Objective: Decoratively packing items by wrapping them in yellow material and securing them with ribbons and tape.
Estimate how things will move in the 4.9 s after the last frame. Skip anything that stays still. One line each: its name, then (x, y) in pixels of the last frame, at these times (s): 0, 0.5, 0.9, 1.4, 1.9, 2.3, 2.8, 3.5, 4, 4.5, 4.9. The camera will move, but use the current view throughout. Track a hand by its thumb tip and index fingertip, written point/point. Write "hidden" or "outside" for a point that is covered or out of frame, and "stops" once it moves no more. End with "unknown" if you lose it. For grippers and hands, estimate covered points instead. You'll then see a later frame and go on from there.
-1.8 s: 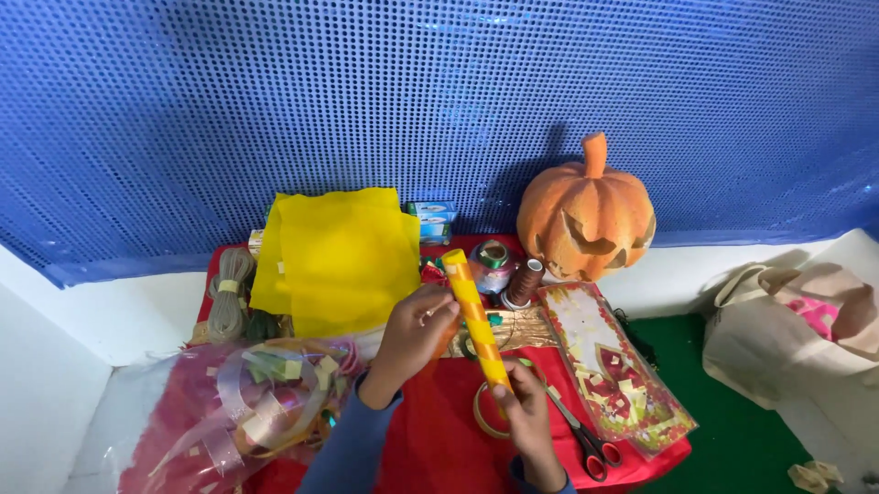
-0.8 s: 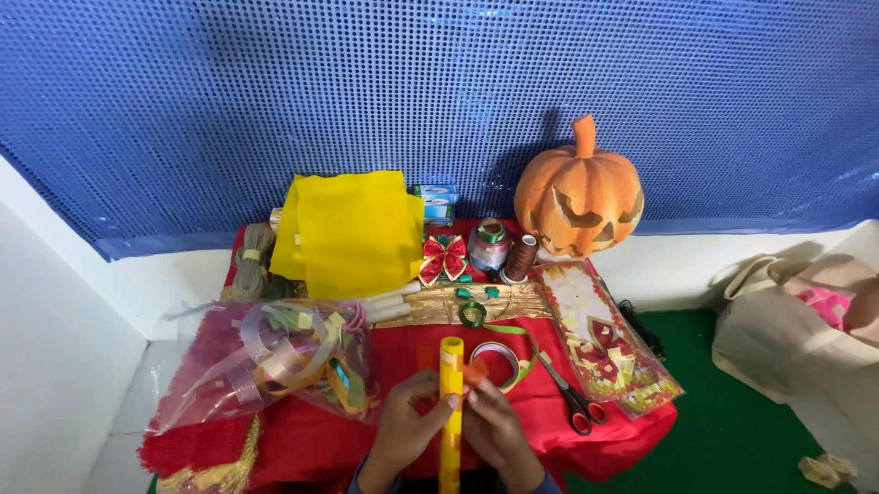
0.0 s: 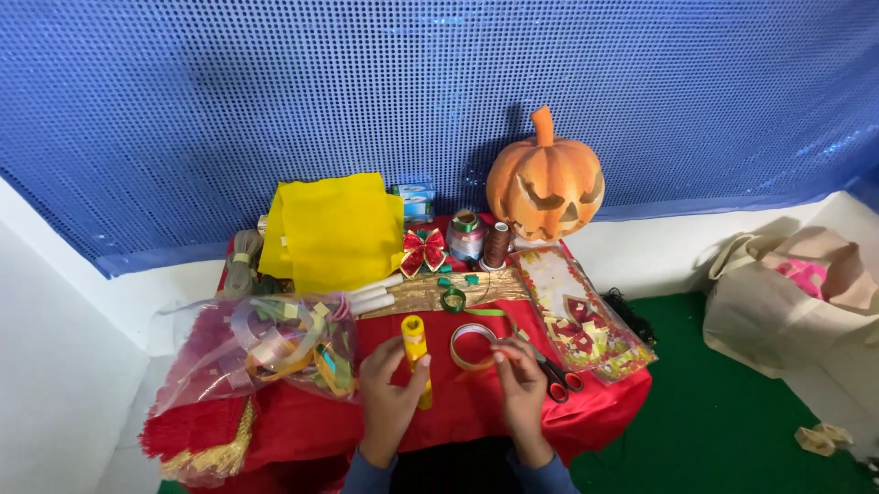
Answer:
yellow wrapped tube: (418, 360) (410, 344) (402, 343) (428, 347) (434, 336) (439, 338) (438, 343) (434, 352) stops
orange ribbon: (478, 362) (651, 395) (666, 455) (586, 373) (523, 371) (453, 356) (451, 354) (463, 400) (467, 402) (468, 401) (465, 394)
left hand: (425, 362)/(412, 341) (423, 353)/(403, 344) (414, 346)/(395, 340) (443, 347)/(423, 349) (446, 350)/(431, 332) (442, 360)/(435, 336) (456, 366)/(437, 343) (426, 366)/(431, 337) stops
right hand: (496, 357)/(491, 350) (696, 386)/(717, 397) (783, 426)/(779, 428) (573, 366)/(589, 371) (524, 364)/(509, 356) (454, 368)/(449, 336) (446, 352)/(447, 318) (443, 365)/(441, 336) (444, 361)/(438, 343) (448, 360)/(437, 339) (440, 362)/(434, 342)

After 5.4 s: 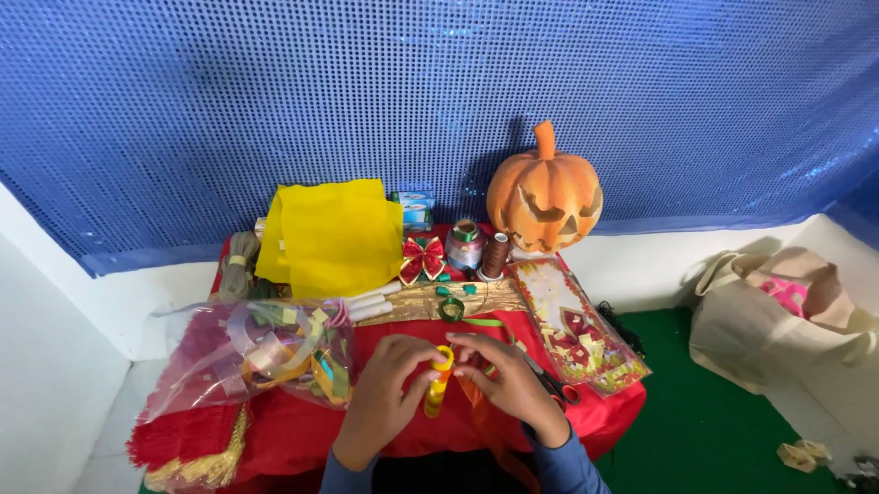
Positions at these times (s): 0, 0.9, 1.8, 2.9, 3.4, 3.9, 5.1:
orange ribbon: (475, 401) (479, 403) (482, 396) (473, 397) (470, 410) (470, 408) (468, 417)
left hand: (435, 379)/(438, 359) (420, 372)/(425, 358) (425, 370)/(431, 353) (421, 369)/(428, 355) (429, 369)/(435, 353) (435, 364)/(442, 350) (456, 372)/(458, 338)
right hand: (458, 375)/(448, 336) (455, 367)/(443, 337) (470, 363)/(455, 336) (450, 354)/(448, 348) (443, 352)/(438, 348) (446, 359)/(434, 344) (470, 363)/(466, 338)

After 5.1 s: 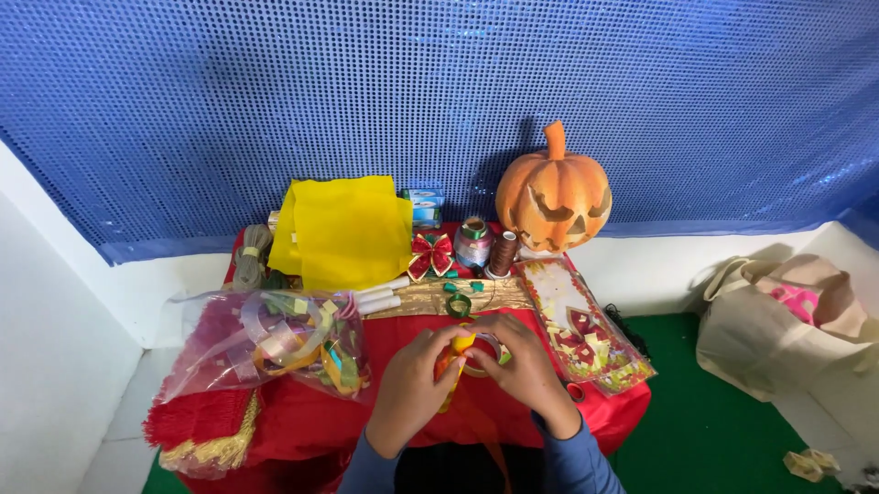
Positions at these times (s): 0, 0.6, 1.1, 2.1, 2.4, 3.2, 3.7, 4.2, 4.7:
yellow wrapped tube: (455, 365) (457, 368) (459, 364) (469, 355) (463, 362) (466, 342) stops
left hand: (459, 364)/(462, 331) (453, 359)/(464, 333) (456, 355)/(466, 330) (467, 358)/(474, 334) (462, 356)/(470, 329) (465, 347)/(473, 325) stops
right hand: (473, 356)/(470, 331) (474, 357)/(474, 336) (475, 355)/(476, 332) (478, 363)/(485, 336) (546, 319)/(557, 290) (566, 330)/(564, 322) (565, 331)/(563, 329) stops

